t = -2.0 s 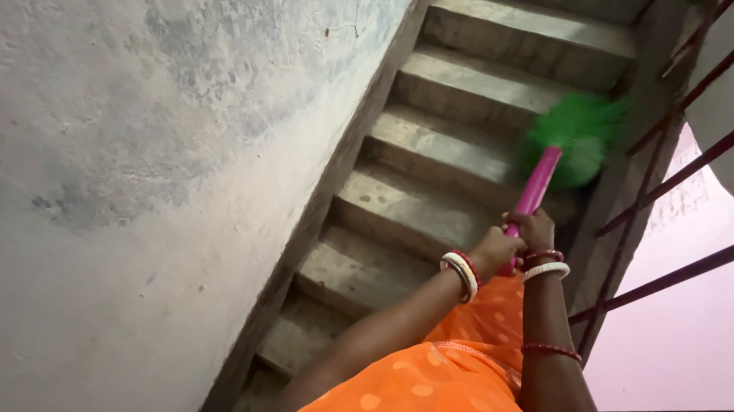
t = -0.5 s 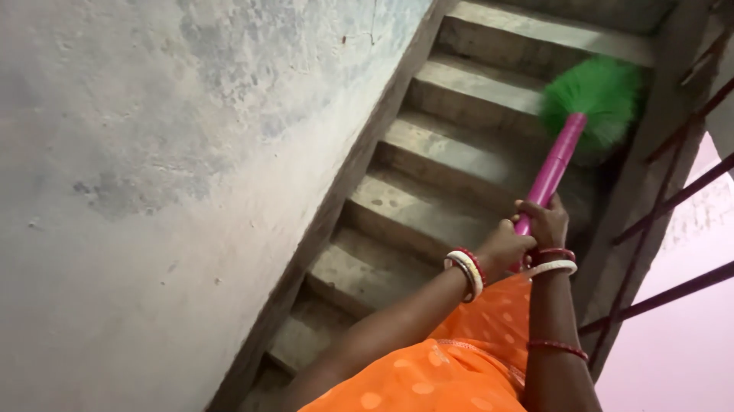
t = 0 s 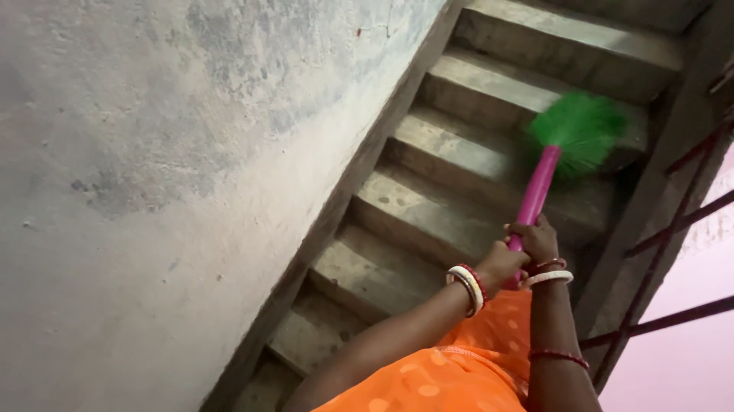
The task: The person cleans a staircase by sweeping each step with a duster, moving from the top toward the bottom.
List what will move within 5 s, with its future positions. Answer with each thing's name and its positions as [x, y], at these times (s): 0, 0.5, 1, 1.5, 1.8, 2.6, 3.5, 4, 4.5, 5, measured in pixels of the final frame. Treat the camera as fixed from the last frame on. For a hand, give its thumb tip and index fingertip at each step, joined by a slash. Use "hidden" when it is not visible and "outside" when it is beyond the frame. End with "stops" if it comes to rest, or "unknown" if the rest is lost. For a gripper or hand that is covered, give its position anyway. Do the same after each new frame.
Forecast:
green bristle broom with pink handle: [549, 157] [483, 125] [554, 109] [602, 137] [543, 132] [581, 89] [543, 123] [586, 98] [590, 157] [518, 133]
left hand: [528, 258]/[528, 257] [495, 246]/[487, 226] [534, 240]/[532, 231] [565, 255]/[561, 244] [521, 255]/[521, 246] [530, 230]/[522, 218] [558, 249]/[557, 247] [591, 255]/[580, 237] [587, 258]/[586, 254] [559, 248]/[558, 250]
right hand: [511, 224]/[519, 218] [471, 211]/[475, 197] [517, 199]/[525, 183] [550, 215]/[563, 209] [506, 218]/[519, 197] [518, 189]/[535, 166] [524, 214]/[531, 190] [554, 212]/[566, 180] [555, 224]/[560, 217] [519, 213]/[520, 207]

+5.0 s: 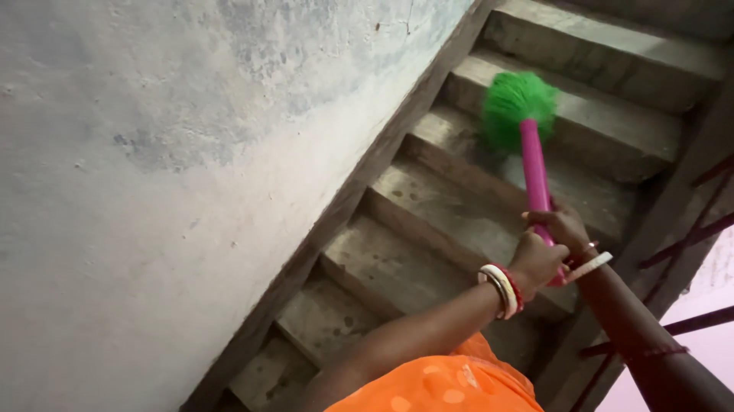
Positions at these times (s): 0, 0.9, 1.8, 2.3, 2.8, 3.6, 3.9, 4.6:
green bristle broom with pink handle: [530, 133] [564, 144] [591, 109] [601, 149] [535, 126] [599, 159] [579, 142] [574, 113]
left hand: [564, 249]/[563, 251] [552, 236]/[551, 234] [610, 247]/[599, 238] [578, 256]/[580, 250] [543, 242]/[545, 235] [580, 247]/[581, 249] [559, 240]/[559, 236] [563, 234]/[558, 223]
right hand: [526, 213]/[529, 207] [526, 211]/[531, 215] [569, 206]/[573, 196] [556, 221]/[563, 218] [516, 210]/[519, 198] [555, 224]/[557, 222] [539, 209]/[543, 203] [541, 193]/[545, 188]

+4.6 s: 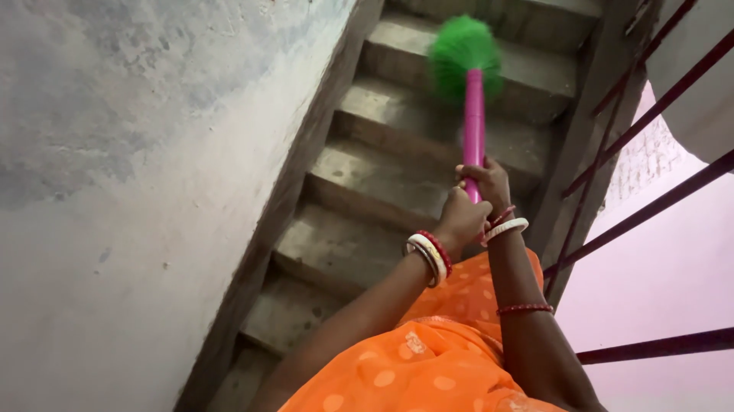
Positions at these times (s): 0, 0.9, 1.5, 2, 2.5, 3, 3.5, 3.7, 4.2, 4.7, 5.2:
green bristle broom with pink handle: [475, 84] [455, 117] [464, 71] [513, 139] [446, 119] [471, 78] [524, 142] [515, 127] [425, 109] [493, 84] [532, 117]
left hand: [484, 205]/[480, 194] [460, 209]/[461, 206] [474, 195]/[466, 181] [474, 219]/[475, 221] [450, 226]/[450, 222] [458, 222]/[452, 215] [509, 216]/[510, 215] [498, 214]/[499, 211] [450, 225]/[447, 221] [496, 203]/[493, 190] [543, 218]/[538, 207]
right hand: [460, 167]/[464, 161] [441, 182]/[444, 178] [456, 154]/[459, 153] [462, 191]/[463, 193] [432, 197]/[436, 189] [443, 180]/[452, 165] [495, 188]/[492, 190] [486, 189]/[480, 187] [429, 192]/[429, 181] [477, 162]/[480, 159] [525, 185]/[521, 187]

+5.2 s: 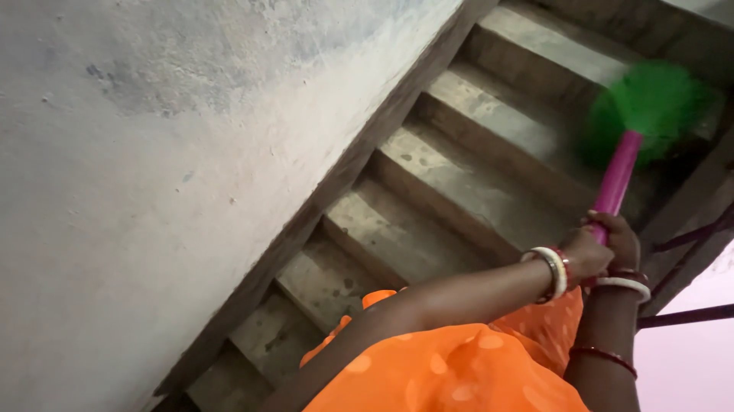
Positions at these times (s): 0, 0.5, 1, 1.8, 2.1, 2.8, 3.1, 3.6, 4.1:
green bristle broom with pink handle: [628, 144] [567, 125] [510, 82] [600, 146] [558, 128] [534, 69] [599, 77] [566, 124] [481, 89]
left hand: [608, 252]/[603, 240] [552, 233]/[546, 227] [533, 224]/[502, 199] [558, 247]/[557, 246] [535, 228]/[534, 226] [527, 213]/[507, 197] [545, 216]/[533, 204] [536, 225]/[535, 223] [487, 212]/[471, 201]
right hand: [598, 213]/[592, 214] [537, 196]/[540, 190] [512, 181]/[513, 158] [550, 207]/[556, 202] [524, 194]/[528, 187] [514, 167]/[520, 148] [545, 170]/[555, 158] [525, 190]/[528, 186] [470, 175]/[474, 165]

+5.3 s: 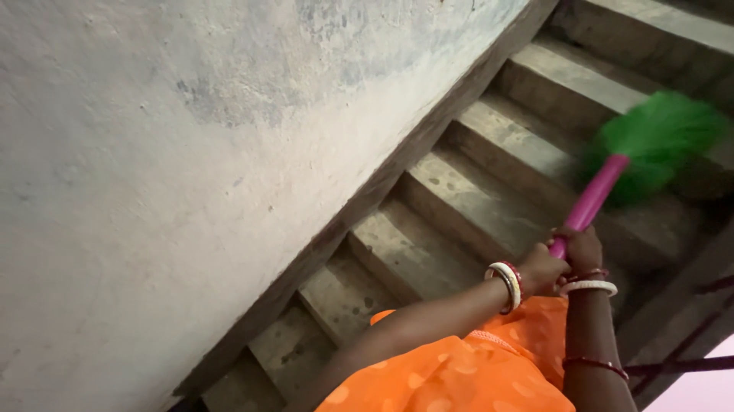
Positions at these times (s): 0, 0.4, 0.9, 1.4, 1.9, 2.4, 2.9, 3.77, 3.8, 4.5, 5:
green bristle broom with pink handle: [614, 167] [564, 129] [697, 143] [660, 187] [557, 132] [639, 118] [655, 181] [589, 116] [594, 114] [682, 187] [604, 152]
left hand: [571, 267]/[571, 260] [549, 255]/[545, 240] [611, 274]/[599, 262] [616, 287]/[614, 288] [554, 255]/[542, 242] [586, 261]/[582, 255] [597, 287]/[598, 276] [581, 249]/[565, 240] [583, 249]/[567, 240] [616, 269]/[616, 271] [575, 258]/[574, 254]
right hand: [560, 232]/[558, 230] [539, 210]/[540, 202] [614, 227]/[625, 214] [600, 249]/[607, 245] [536, 214]/[538, 205] [579, 214]/[592, 194] [589, 245]/[596, 238] [560, 207]/[564, 189] [562, 206]/[568, 187] [612, 238]/[606, 238] [560, 220]/[564, 213]

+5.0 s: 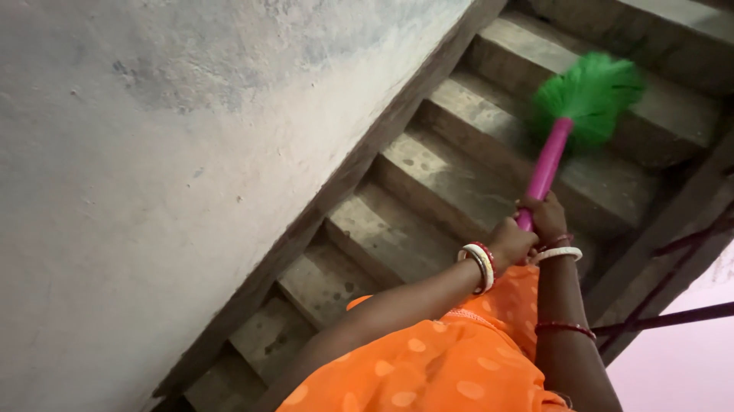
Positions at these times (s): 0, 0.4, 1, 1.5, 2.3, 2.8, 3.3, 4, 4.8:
green bristle broom with pink handle: [561, 130] [524, 94] [620, 94] [631, 165] [521, 99] [592, 71] [621, 161] [521, 100] [643, 103]
left hand: [536, 237]/[536, 233] [522, 221]/[515, 220] [554, 234]/[550, 229] [574, 262]/[574, 254] [523, 211]/[523, 206] [548, 210]/[548, 204] [556, 244]/[558, 245] [514, 217]/[511, 208] [550, 225]/[550, 224]
right hand: [523, 200]/[527, 193] [505, 183]/[508, 167] [555, 185]/[568, 167] [572, 224]/[564, 222] [507, 173]/[507, 172] [544, 164]/[554, 149] [554, 209]/[562, 210] [499, 180]/[503, 170] [557, 181]/[572, 172]

